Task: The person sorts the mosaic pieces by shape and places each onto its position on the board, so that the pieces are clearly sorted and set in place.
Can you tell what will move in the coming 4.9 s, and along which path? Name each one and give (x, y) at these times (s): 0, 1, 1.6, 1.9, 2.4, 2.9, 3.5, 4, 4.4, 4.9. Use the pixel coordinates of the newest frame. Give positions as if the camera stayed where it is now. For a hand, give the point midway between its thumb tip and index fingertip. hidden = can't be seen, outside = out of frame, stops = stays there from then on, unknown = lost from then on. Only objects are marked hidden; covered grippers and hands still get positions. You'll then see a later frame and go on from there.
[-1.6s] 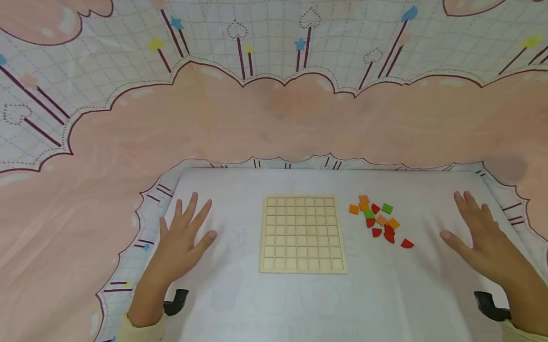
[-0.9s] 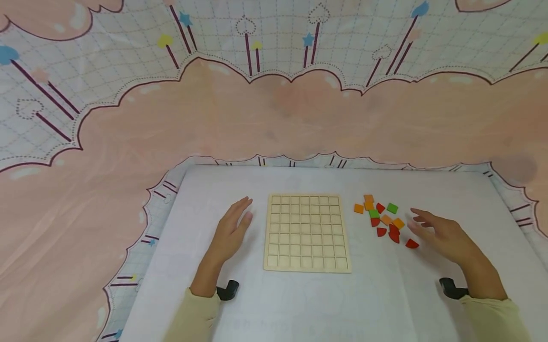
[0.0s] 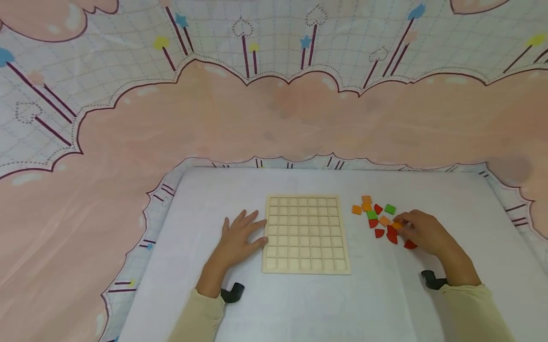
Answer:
orange square tile: (396, 225) (400, 229) (393, 228) (389, 227) (382, 226) (358, 224) (335, 219) (308, 218) (284, 217) (275, 217)
right hand: (389, 228) (390, 231) (389, 232) (387, 230) (373, 226) (354, 222) (330, 217) (303, 214) (280, 214) (270, 214)

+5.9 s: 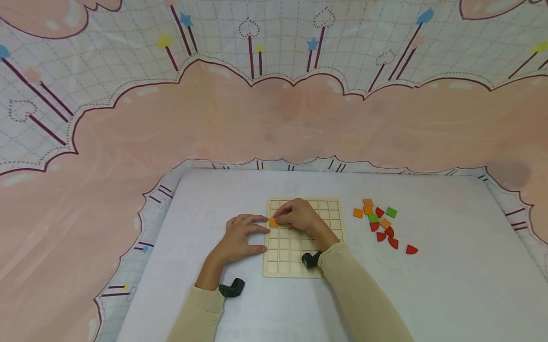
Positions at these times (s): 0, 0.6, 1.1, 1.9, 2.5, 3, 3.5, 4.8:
pale orange square tile: (385, 223) (385, 223) (385, 223) hidden hidden (384, 224) (384, 225) (365, 217)
right hand: (270, 219) (270, 220) (276, 216) (343, 214) (375, 213) (379, 219) (378, 224) (361, 217)

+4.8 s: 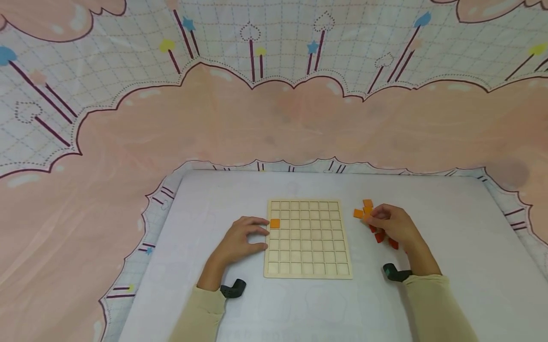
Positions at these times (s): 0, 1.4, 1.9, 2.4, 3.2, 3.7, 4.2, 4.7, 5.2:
pale orange square tile: (366, 218) (298, 218) (287, 218) (286, 222) stops
right hand: (361, 218) (294, 216) (282, 213) (281, 217) (280, 219) (280, 220) (280, 222) (280, 221) (286, 218)

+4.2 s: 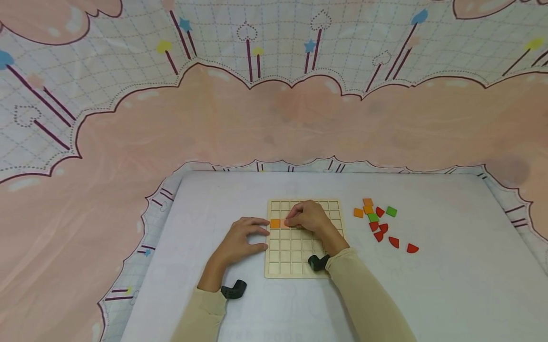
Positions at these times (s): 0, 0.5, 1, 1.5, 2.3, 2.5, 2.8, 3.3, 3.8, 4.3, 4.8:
right hand: (280, 222) (280, 222) (286, 218) (317, 213) (380, 208) (385, 207) (384, 209) (385, 210) (387, 212) (387, 208) (385, 208)

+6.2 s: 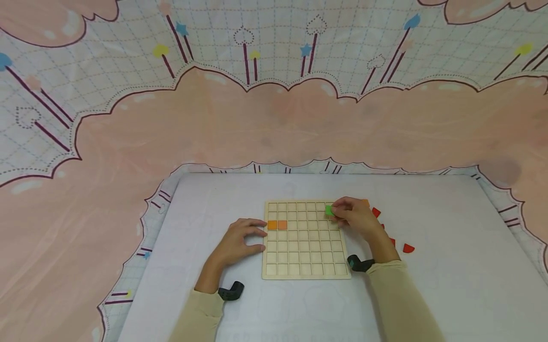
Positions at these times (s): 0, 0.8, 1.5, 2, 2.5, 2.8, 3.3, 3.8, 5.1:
green square tile: (330, 211) (296, 219) (293, 223) stops
right hand: (326, 209) (292, 217) (288, 220) (288, 222) (289, 224) (290, 224) (296, 222) (329, 210) (353, 212)

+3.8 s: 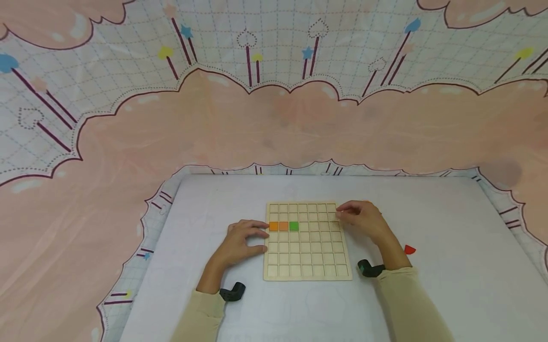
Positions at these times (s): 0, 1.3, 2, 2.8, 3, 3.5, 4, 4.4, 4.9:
orange square tile: (356, 215) (356, 215) (356, 216) (358, 217) (359, 215) (351, 211) (334, 213) (320, 217) (305, 219)
right hand: (331, 212) (354, 214) (353, 214) (355, 216) (356, 215) (348, 209) (330, 211) (316, 215) (302, 217)

